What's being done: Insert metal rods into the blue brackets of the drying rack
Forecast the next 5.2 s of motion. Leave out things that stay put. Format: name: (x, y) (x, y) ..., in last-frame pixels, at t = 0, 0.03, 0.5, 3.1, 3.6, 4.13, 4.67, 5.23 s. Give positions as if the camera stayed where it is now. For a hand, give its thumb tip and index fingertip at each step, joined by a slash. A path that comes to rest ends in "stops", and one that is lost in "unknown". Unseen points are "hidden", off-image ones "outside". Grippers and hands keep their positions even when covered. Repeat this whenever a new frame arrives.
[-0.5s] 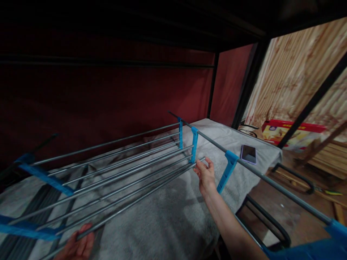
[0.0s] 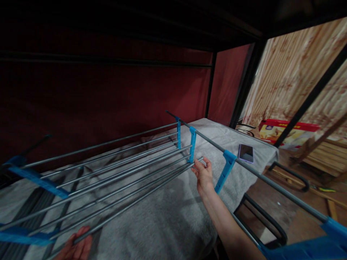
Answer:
gray metal rod: (140, 199) (140, 199) (138, 200) (74, 228) (75, 231) (85, 231) (91, 226) (97, 220)

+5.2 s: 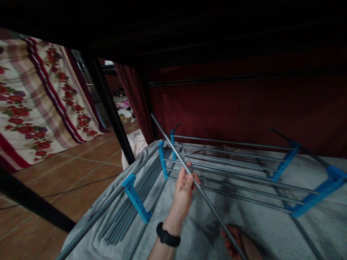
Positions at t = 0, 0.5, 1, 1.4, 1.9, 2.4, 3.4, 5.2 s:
gray metal rod: (197, 186) (197, 187) (196, 178) (203, 183) (213, 191) (221, 195) (217, 193) (225, 197)
left hand: (193, 174)/(191, 164) (193, 175)/(192, 166) (198, 178)/(197, 171) (194, 175)/(192, 172) (202, 181)/(199, 183) (180, 174)/(178, 175) (199, 191)/(200, 188) unknown
right hand: (229, 228)/(228, 232) (226, 223)/(220, 234) (239, 222)/(237, 223) (264, 226)/(264, 221) (275, 227)/(276, 223) (286, 225)/(284, 222) (265, 208)/(255, 201) (322, 215)/(331, 223)

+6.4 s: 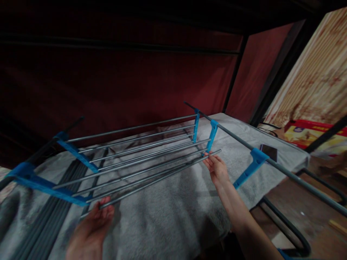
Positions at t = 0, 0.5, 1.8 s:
gray metal rod: (160, 180) (158, 182) (153, 183)

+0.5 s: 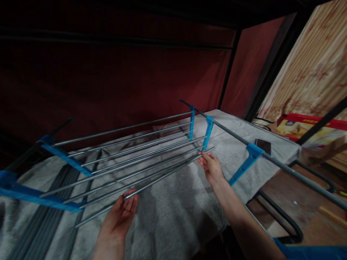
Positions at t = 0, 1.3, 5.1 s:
gray metal rod: (155, 182) (150, 184) (165, 181)
left hand: (125, 198)/(124, 193) (116, 201)/(114, 195) (117, 197)/(112, 197)
right hand: (201, 152)/(206, 156) (211, 152)/(209, 152) unknown

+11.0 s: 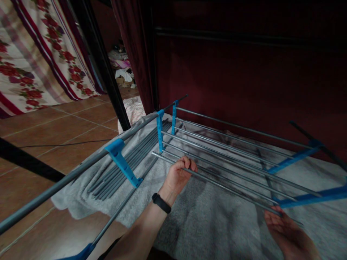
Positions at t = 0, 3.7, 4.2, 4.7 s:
gray metal rod: (218, 184) (204, 172) (206, 172) (209, 174)
right hand: (281, 217)/(285, 208) (296, 208)/(309, 218) (291, 206)/(302, 217) (286, 206)/(297, 215)

